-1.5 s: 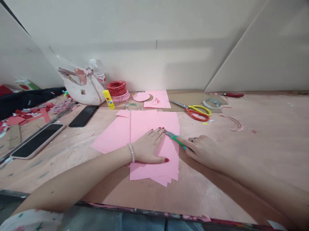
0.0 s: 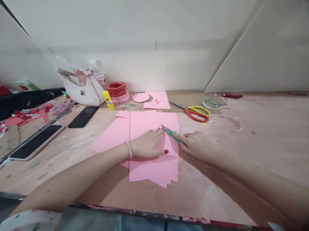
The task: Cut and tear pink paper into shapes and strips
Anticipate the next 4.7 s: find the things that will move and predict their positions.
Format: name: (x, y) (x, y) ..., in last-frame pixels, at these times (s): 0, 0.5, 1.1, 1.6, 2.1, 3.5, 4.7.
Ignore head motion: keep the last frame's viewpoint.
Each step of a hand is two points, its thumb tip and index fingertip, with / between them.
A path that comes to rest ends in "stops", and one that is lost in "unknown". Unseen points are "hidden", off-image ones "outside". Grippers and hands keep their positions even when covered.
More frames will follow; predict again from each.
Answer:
green utility knife: (173, 134) (173, 134) (172, 132) (172, 131) (171, 132) (170, 130) (170, 127)
left hand: (169, 152)/(165, 132) (169, 138)/(162, 119) (169, 138)/(161, 119) (168, 137)/(160, 118) (169, 138)/(160, 119) (166, 132)/(159, 117) (163, 122)/(159, 114)
right hand: (182, 140)/(173, 133) (179, 139)/(169, 130) (177, 138)/(167, 127) (177, 137)/(167, 126) (176, 137)/(169, 127) (175, 135)/(167, 125) (173, 131)/(167, 123)

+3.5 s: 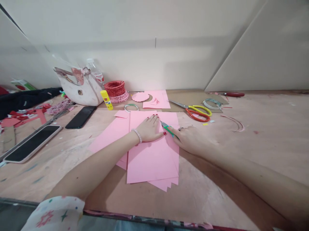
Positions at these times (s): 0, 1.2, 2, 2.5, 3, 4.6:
green utility knife: (170, 130) (170, 128) (169, 126) (169, 125) (168, 122) (179, 124)
left hand: (167, 133)/(159, 117) (164, 122)/(159, 114) stops
right hand: (175, 135)/(167, 125) (173, 132)/(167, 123) (172, 129)/(165, 121) (171, 127)/(166, 120) (170, 125)/(165, 118) (185, 129)/(177, 118)

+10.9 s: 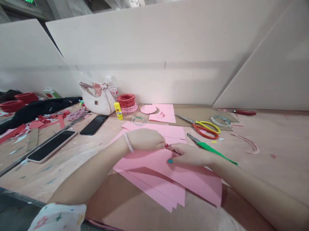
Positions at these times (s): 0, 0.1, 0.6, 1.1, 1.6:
folded pink paper sheet: (173, 167) (178, 171) (162, 139) (159, 137) (156, 137)
left hand: (164, 142)/(157, 147) (168, 152)/(162, 155) (153, 127)/(147, 131) (132, 110)/(129, 113) (167, 155)/(173, 144)
right hand: (170, 161)/(166, 157) (170, 159)/(167, 163) (178, 139)/(188, 143) (177, 139)/(181, 145) (177, 142)/(173, 139)

